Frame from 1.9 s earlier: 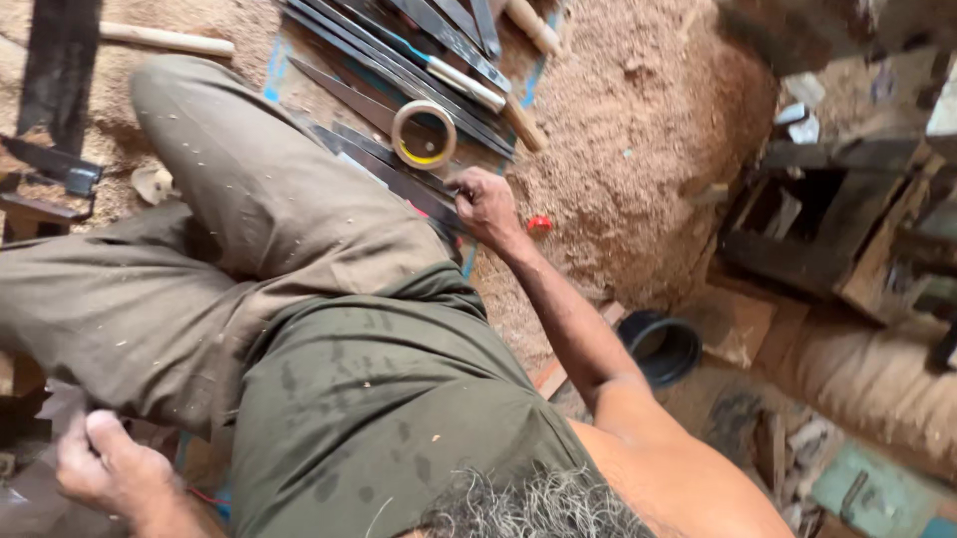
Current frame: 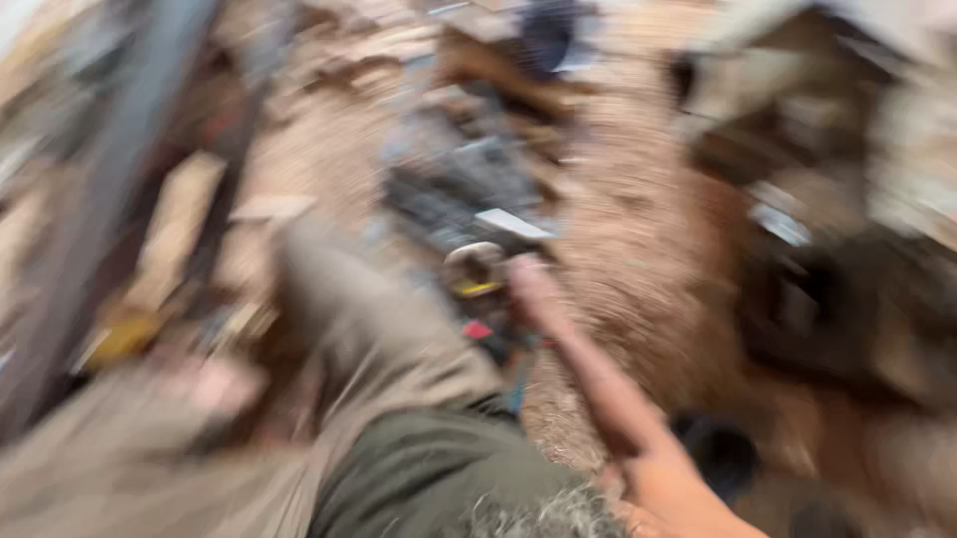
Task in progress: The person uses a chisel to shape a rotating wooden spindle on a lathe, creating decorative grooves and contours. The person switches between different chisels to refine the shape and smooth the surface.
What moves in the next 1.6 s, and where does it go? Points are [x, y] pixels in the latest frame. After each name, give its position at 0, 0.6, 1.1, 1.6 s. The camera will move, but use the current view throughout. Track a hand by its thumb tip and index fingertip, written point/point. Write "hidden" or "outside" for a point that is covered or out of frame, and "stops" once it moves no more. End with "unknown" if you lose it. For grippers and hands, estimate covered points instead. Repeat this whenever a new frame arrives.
long flat dark steel chisel: hidden [457, 248] [289, 272] [321, 290]
left hand: [152, 519]/[122, 512] outside [171, 371]/[145, 299] [199, 281]/[211, 241]
right hand: [504, 285]/[507, 262] [508, 330]/[505, 312] [370, 326]/[348, 276] [364, 310]/[340, 262]

